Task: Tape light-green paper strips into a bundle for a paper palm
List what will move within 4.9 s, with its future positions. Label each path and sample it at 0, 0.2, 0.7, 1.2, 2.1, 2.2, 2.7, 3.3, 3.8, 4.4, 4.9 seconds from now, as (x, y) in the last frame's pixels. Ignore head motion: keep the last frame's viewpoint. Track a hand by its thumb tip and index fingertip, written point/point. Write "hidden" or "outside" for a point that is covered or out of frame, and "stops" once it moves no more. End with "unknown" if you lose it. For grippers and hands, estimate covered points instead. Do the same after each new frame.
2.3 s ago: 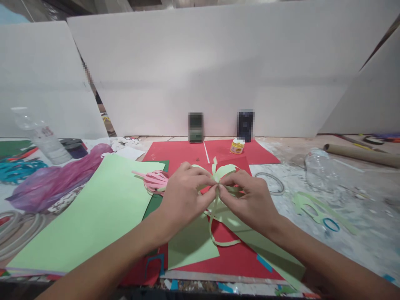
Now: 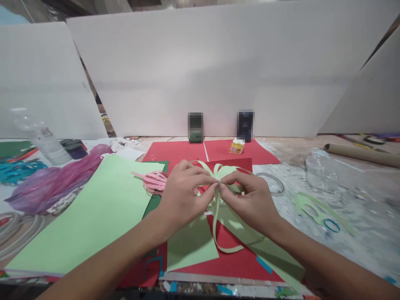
light-green paper strip bundle: (218, 178) (218, 179) (217, 180) (211, 180) (208, 184) (203, 170) (217, 162) (218, 172) (217, 171) (215, 172) (213, 174)
left hand: (215, 183)/(219, 185) (215, 184)/(219, 186) (210, 185)/(216, 187) (177, 156)/(181, 155) (203, 180)/(201, 188) (196, 162)/(195, 171) (215, 174)/(212, 173) (208, 165)/(208, 175) (209, 166)/(209, 177) (213, 168)/(208, 179) (210, 168)/(208, 181)
right hand: (223, 186)/(219, 191) (223, 188)/(219, 192) (220, 187)/(218, 192) (220, 180)/(219, 182) (217, 178)/(210, 174) (227, 145)/(221, 146) (220, 161)/(213, 165) (226, 166)/(212, 173) (219, 164)/(216, 167) (216, 167)/(217, 172) (216, 166)/(216, 176)

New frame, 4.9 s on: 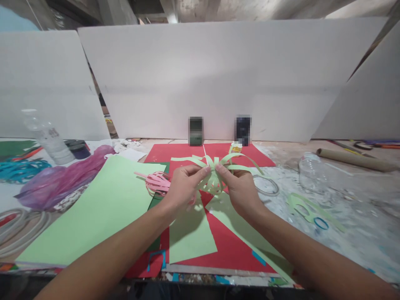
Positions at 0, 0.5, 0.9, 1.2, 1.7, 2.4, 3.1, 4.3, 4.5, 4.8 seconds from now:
light-green paper strip bundle: (213, 172) (213, 176) (211, 174) (213, 172) (209, 161) (219, 153) (217, 169) (213, 175) stops
single light-green paper strip: (320, 211) (320, 211) (320, 211) (303, 202) (306, 176) (272, 186) (275, 215) hidden hidden hidden
left hand: (210, 167)/(208, 179) (211, 171)/(207, 182) (207, 165)/(204, 176) (207, 164)/(208, 172) (201, 154)/(209, 157) (214, 299)/(234, 275) (216, 162)/(213, 172) (208, 171)/(207, 180) stops
right hand: (216, 165)/(216, 174) (215, 170)/(212, 174) (260, 182)/(253, 178) (300, 200)/(290, 198) (277, 169)/(272, 177) (234, 151)/(242, 156) (233, 162)/(238, 166) (224, 176)/(233, 187) (221, 177)/(228, 189) (222, 176)/(227, 188)

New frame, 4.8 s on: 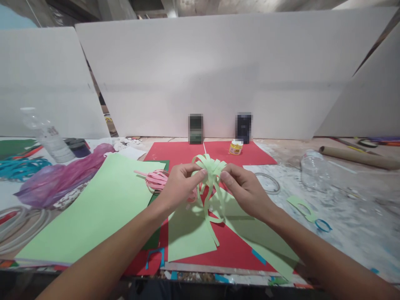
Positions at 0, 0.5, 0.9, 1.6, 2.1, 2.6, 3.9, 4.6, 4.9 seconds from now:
light-green paper strip bundle: (212, 175) (212, 175) (210, 176) (198, 176) (174, 164) (187, 169) (195, 182) stops
left hand: (209, 170)/(205, 180) (209, 171)/(207, 181) (212, 173)/(212, 177) (203, 174)/(199, 170) (175, 153)/(168, 153) (189, 167)/(190, 158) (199, 183)/(191, 177) (197, 178)/(194, 180) (199, 176)/(189, 180)
right hand: (221, 173)/(227, 186) (219, 175)/(225, 187) (215, 177)/(220, 189) (204, 192)/(205, 204) (230, 180)/(226, 178) (222, 162)/(227, 165) (201, 170)/(195, 173) (202, 170)/(197, 169) (201, 173)/(198, 170)

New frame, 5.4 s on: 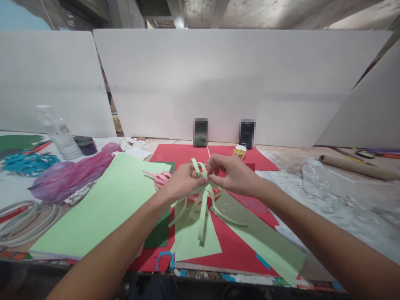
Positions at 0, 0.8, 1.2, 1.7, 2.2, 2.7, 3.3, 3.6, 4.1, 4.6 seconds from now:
light-green paper strip bundle: (206, 185) (207, 179) (208, 179) (240, 152) (258, 151) (252, 166) (250, 167) (250, 167) (246, 168) (248, 193)
pink paper strip bundle: (164, 178) (164, 178) (164, 178) (164, 178) (192, 192) (190, 188) (188, 179) (186, 178) (179, 173) (173, 176)
left hand: (211, 181)/(196, 182) (207, 173)/(194, 178) (211, 167)/(196, 179) (207, 158)/(207, 159) (199, 197)/(207, 188) (188, 187)/(195, 176) (188, 179)/(188, 172) (182, 177)/(183, 177) (179, 165)/(178, 157) (231, 195)/(247, 173)
right hand: (215, 177)/(211, 175) (235, 164)/(236, 164) (211, 175)/(214, 168) (245, 140)/(244, 145) (260, 138)/(266, 142) (261, 154)/(258, 153) (259, 156)/(257, 155) (258, 157)/(257, 157) (252, 160)/(250, 164) (238, 185)/(236, 188)

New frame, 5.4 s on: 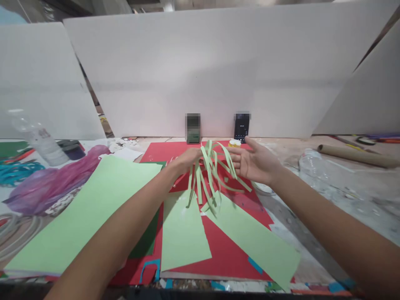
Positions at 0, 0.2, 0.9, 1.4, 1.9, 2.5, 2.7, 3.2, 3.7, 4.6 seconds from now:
light-green paper strip bundle: (208, 167) (209, 167) (199, 161) (194, 160) stops
long light-green paper piece: (251, 236) (251, 236) (251, 236) (251, 236) (251, 236) (251, 236) (251, 236) (242, 221) (232, 198) (247, 207)
short light-green paper piece: (184, 231) (184, 231) (184, 231) (184, 231) (184, 231) (184, 231) (184, 231) (184, 231) (184, 231) (189, 203)
left hand: (212, 153)/(211, 161) (210, 153)/(210, 160) (197, 153)/(193, 152) (207, 182)/(215, 179) (217, 211)/(222, 211) (212, 214)/(223, 217) (217, 213)/(225, 197) (208, 204)/(217, 187) (207, 182)/(204, 168) (192, 199)/(193, 204)
right hand: (243, 138)/(229, 148) (265, 128)/(247, 133) (255, 167)/(254, 164) (256, 151)/(254, 150) (240, 142)/(248, 132) (246, 143)/(247, 140) (249, 150)/(247, 150) (245, 161)/(245, 162) (225, 180)/(223, 182) (218, 197)/(211, 182)

